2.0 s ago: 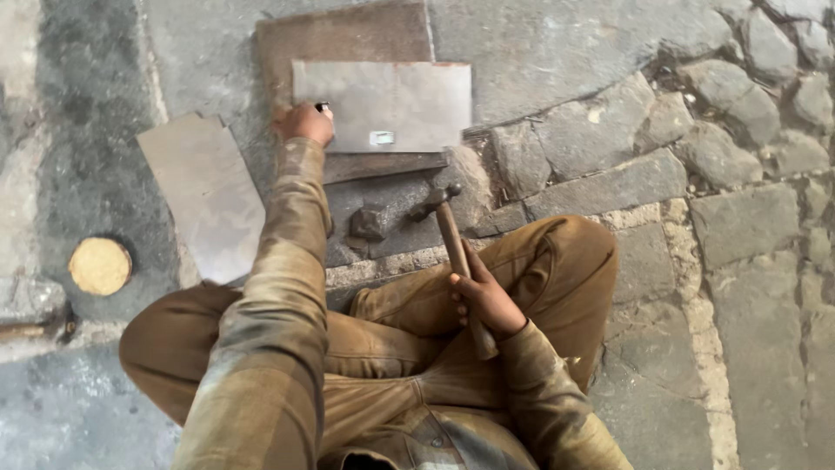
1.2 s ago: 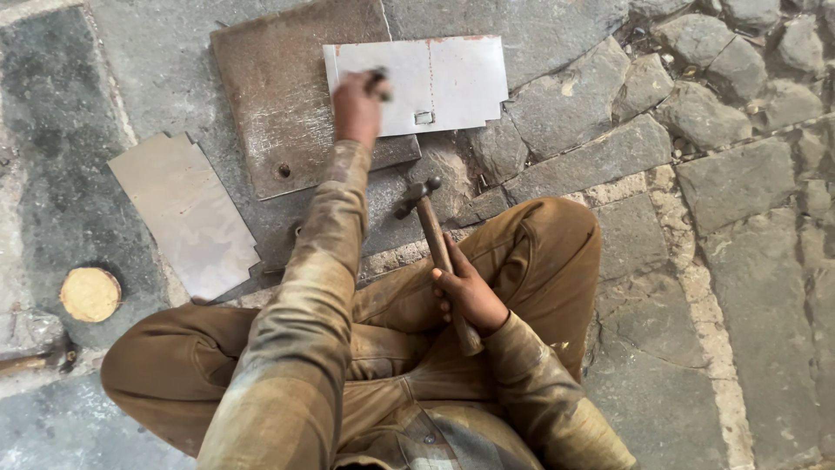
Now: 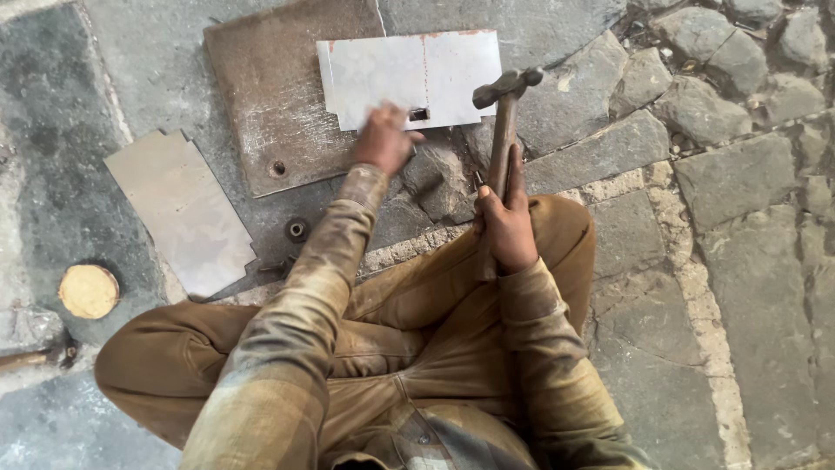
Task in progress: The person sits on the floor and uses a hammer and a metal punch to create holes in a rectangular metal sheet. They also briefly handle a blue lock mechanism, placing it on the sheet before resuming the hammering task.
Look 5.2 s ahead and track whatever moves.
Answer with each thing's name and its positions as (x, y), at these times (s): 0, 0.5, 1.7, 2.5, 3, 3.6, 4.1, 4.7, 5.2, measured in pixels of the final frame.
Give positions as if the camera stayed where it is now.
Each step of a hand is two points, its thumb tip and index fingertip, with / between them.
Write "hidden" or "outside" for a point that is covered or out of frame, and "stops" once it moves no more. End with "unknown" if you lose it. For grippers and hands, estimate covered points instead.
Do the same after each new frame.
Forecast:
ball-peen hammer: (500, 157) (501, 158) (457, 267) hidden hidden (405, 276) (414, 260) (297, 114) (296, 108)
metal sheet with rectangular hole: (410, 80) (411, 90) (477, 158) (329, 171) (345, 159) (363, 145) (273, 129) (261, 136) (262, 137)
left hand: (421, 144)/(411, 117) (389, 132)/(391, 98) (421, 143)/(418, 129) (394, 143)/(383, 108) (282, 224)/(255, 199) (295, 113)/(294, 104) (244, 129)/(209, 132) (247, 139)/(213, 145) (248, 137)/(212, 142)
right hand: (483, 191)/(515, 146) (482, 195)/(516, 146) (476, 193)/(474, 179) (387, 189)/(385, 183) (276, 233)/(270, 227) (405, 217)/(402, 206) (412, 289)/(415, 246) (311, 159)/(298, 108) (322, 144)/(302, 99)

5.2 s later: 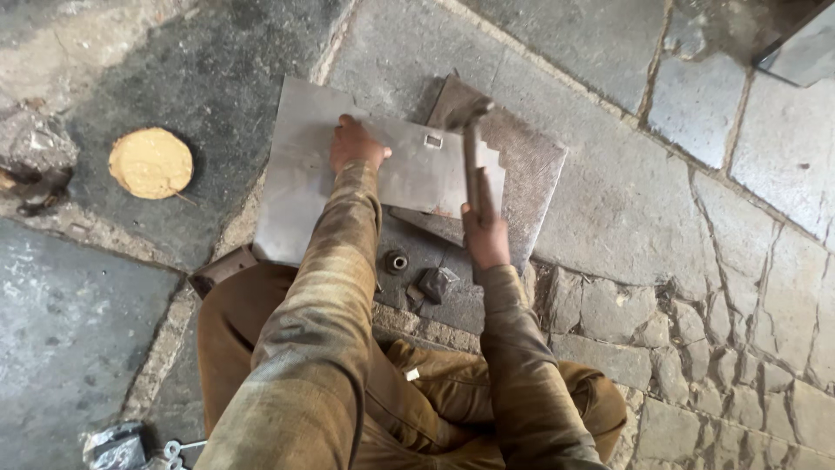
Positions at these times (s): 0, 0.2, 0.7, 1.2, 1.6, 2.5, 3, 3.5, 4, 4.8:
ball-peen hammer: (472, 176) (461, 184) (483, 162) (454, 183) (466, 177) (469, 188) (504, 187) (478, 170) (478, 192) (474, 266)
metal sheet with rectangular hole: (417, 167) (417, 164) (422, 165) (421, 164) (421, 165) (420, 165) (424, 168) (465, 180) (461, 178) (418, 154)
left hand: (389, 151)/(346, 123) (389, 150)/(346, 122) (393, 150)/(352, 124) (393, 150)/(351, 122) (393, 152)/(353, 125) (392, 151)/(349, 122) (391, 147)/(348, 118) (429, 165)/(398, 137) (420, 143)/(402, 120) (402, 155)/(393, 94)
right hand: (464, 213)/(486, 177) (458, 209)/(477, 171) (466, 209)/(490, 174) (452, 215)/(466, 176) (455, 215)/(475, 179) (459, 222)/(477, 185) (493, 220)/(515, 188) (469, 212)/(489, 175) (473, 228)/(494, 195) (466, 293)/(491, 260)

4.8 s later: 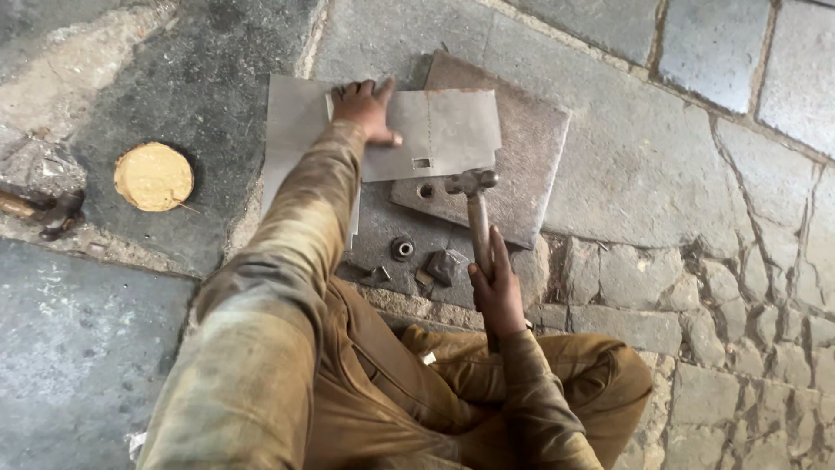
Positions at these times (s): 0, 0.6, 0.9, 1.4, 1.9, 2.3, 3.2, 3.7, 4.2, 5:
ball-peen hammer: (480, 242) (450, 186) (460, 194) (447, 207) (466, 382) (471, 419) stops
metal sheet with rectangular hole: (415, 133) (407, 131) (408, 129) (413, 130) (480, 170) (492, 183) stops
blue lock with keys: (156, 426) (156, 426) (156, 426) (156, 426) (156, 426) (149, 437) outside (368, 389) (469, 448) (441, 353)
clear plastic wrapper: (149, 426) (149, 426) (149, 426) (149, 426) (149, 426) (144, 430) (121, 445) (237, 378) outside outside
left hand: (403, 136)/(389, 75) (397, 143)/(393, 85) (396, 144)/(392, 83) (400, 142)/(405, 85) (458, 105)/(454, 82) (151, 233)/(151, 222) outside/(125, 446) outside/(126, 468) outside/(479, 404) (443, 376)/(458, 313)
right hand: (473, 269)/(497, 234) (455, 218)/(463, 177) (460, 226)/(470, 188) (449, 242)/(456, 202) (460, 379)/(455, 343) (489, 366)/(486, 356) outside/(353, 390) (417, 410)/(404, 413) (521, 406)/(509, 432) (505, 350)/(514, 325)

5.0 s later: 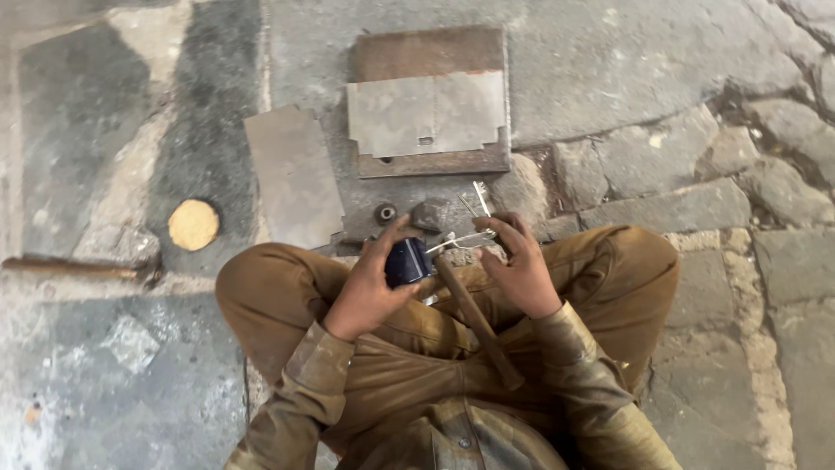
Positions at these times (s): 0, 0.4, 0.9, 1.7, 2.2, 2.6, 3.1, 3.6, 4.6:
blue lock with keys: (406, 262) (408, 245) (411, 251) (431, 279) (431, 279) (433, 276) (423, 269) (458, 275) (455, 133)
left hand: (419, 284)/(412, 226) (409, 267)/(414, 248) (401, 266)/(416, 257) (422, 288)/(450, 269) (438, 301)/(446, 243) (431, 302)/(446, 243) (420, 290)/(441, 249) (449, 279)/(452, 229) (437, 147)/(439, 111)
right hand: (481, 250)/(477, 223) (487, 275)/(493, 262) (446, 284)/(445, 300) (453, 287)/(450, 299) (467, 302)/(453, 269) (466, 292)/(468, 280) (477, 310)/(479, 297) (468, 250)/(458, 236) (462, 121)/(461, 108)

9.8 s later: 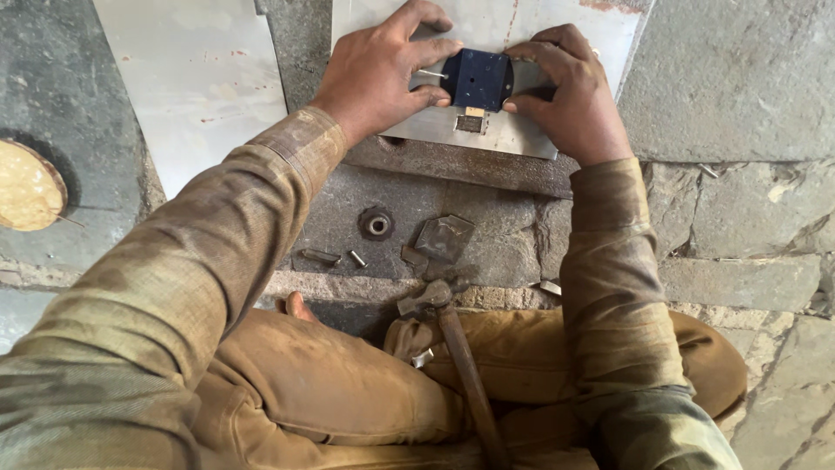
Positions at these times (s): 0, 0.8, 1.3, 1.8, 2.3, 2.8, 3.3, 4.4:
blue lock with keys: (479, 81) (481, 81) (481, 81) (483, 80) (481, 81) (421, 116) stops
thin marking stick: (69, 221) (69, 221) (69, 221) (69, 221) (69, 221) hidden hidden outside
left hand: (446, 108)/(454, 51) (446, 109)/(456, 52) (446, 108)/(455, 52) (446, 107)/(456, 51) (440, 107)/(454, 53) outside (39, 225)/(4, 207) outside
right hand: (507, 110)/(512, 51) (508, 113)/(512, 54) (507, 111)/(512, 53) (508, 112)/(513, 53) (511, 112)/(513, 41) (539, 217)/(554, 167) (526, 258)/(541, 217) (525, 253)/(539, 212)

